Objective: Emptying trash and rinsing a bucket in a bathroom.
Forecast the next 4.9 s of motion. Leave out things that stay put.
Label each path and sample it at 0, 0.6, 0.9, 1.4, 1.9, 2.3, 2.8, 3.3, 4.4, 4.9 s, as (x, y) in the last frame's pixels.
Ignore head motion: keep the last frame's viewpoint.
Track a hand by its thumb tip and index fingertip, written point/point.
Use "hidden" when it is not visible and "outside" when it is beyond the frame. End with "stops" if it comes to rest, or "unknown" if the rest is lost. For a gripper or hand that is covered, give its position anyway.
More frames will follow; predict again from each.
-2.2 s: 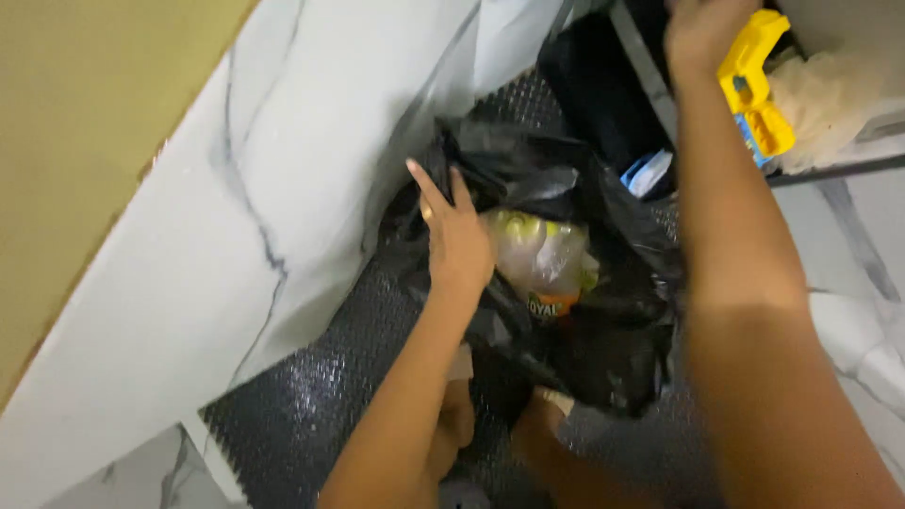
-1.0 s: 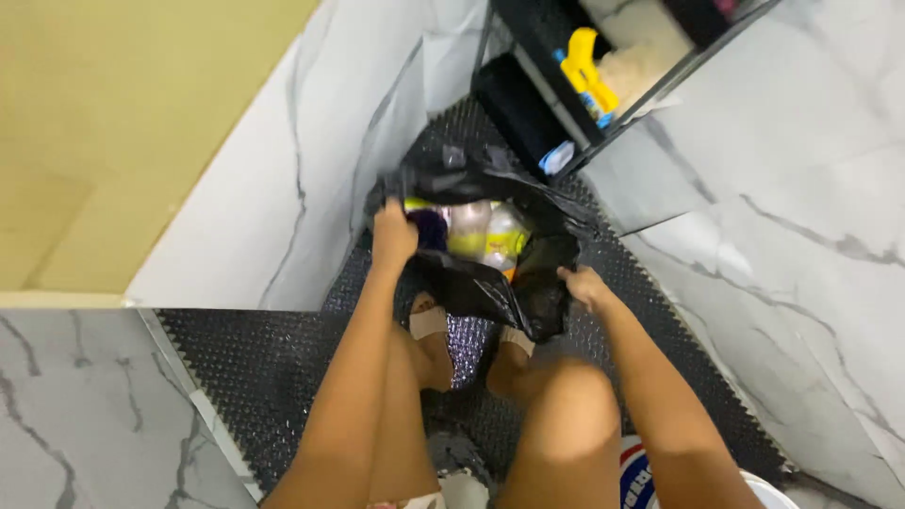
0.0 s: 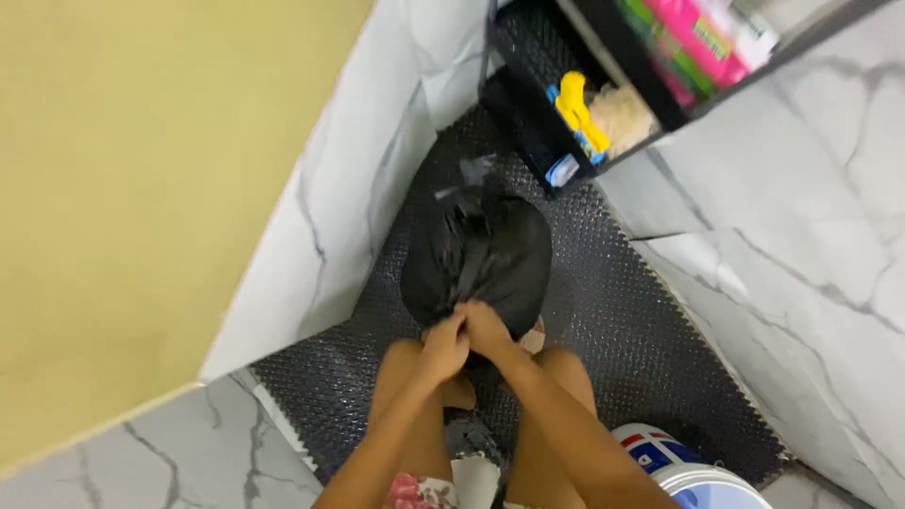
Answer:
black plastic trash bag: (477, 262) (530, 327) outside outside outside (576, 459) (401, 321) outside outside outside
yellow door: (149, 198) (149, 198) outside (249, 180) (850, 3) (506, 108) stops
left hand: (460, 333)/(464, 310) outside outside outside outside outside (356, 508)/(262, 283) (99, 14)/outside outside outside
right hand: (464, 320)/(461, 306) (559, 368)/(571, 365) outside outside outside (691, 397)/(663, 394) (514, 320)/(554, 294) outside outside outside

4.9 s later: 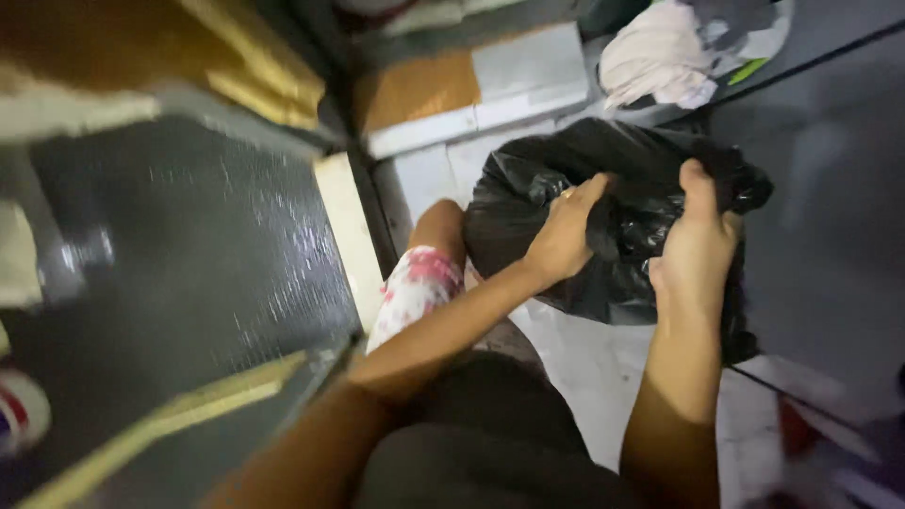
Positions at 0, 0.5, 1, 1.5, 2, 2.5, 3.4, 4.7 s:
black plastic trash bag: (608, 219) (647, 175) (725, 143) (710, 165) (621, 166) (508, 89) outside hidden
left hand: (590, 241)/(605, 180) (690, 211)/(696, 159) (704, 173)/(700, 107) (687, 194)/(691, 129) (630, 174)/(603, 123) (531, 106)/(496, 39) outside unknown
right hand: (696, 168)/(695, 158) (806, 132)/(791, 134) (823, 71)/(793, 64) (814, 95)/(787, 76) (673, 84)/(657, 85) (591, 18)/outside outside unknown

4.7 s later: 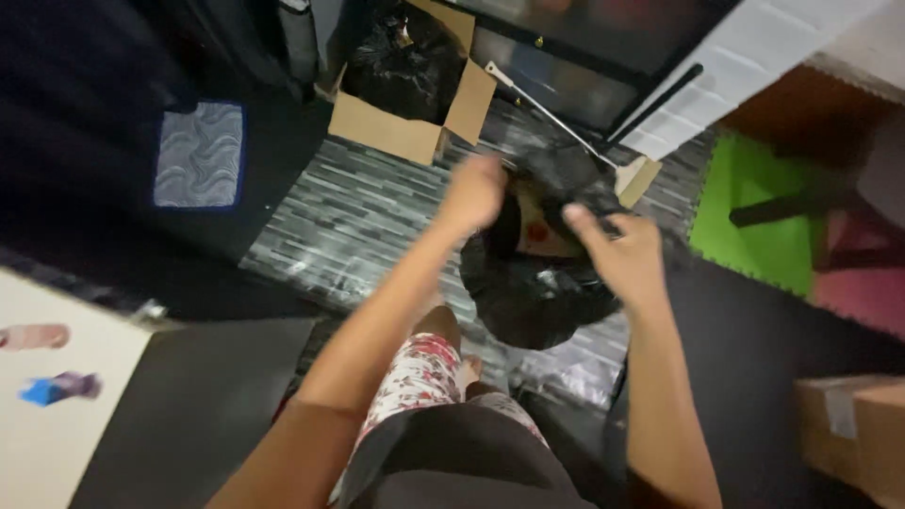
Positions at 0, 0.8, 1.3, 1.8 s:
black plastic trash bag: (544, 254) (523, 88) (500, 83) (486, 154)
left hand: (498, 180)/(512, 169) (471, 89)/(467, 84) (490, 116)/(486, 101) (463, 184)/(457, 179)
right hand: (579, 216)/(607, 248) (548, 80)/(551, 87) (505, 82)/(511, 86) (547, 135)/(550, 133)

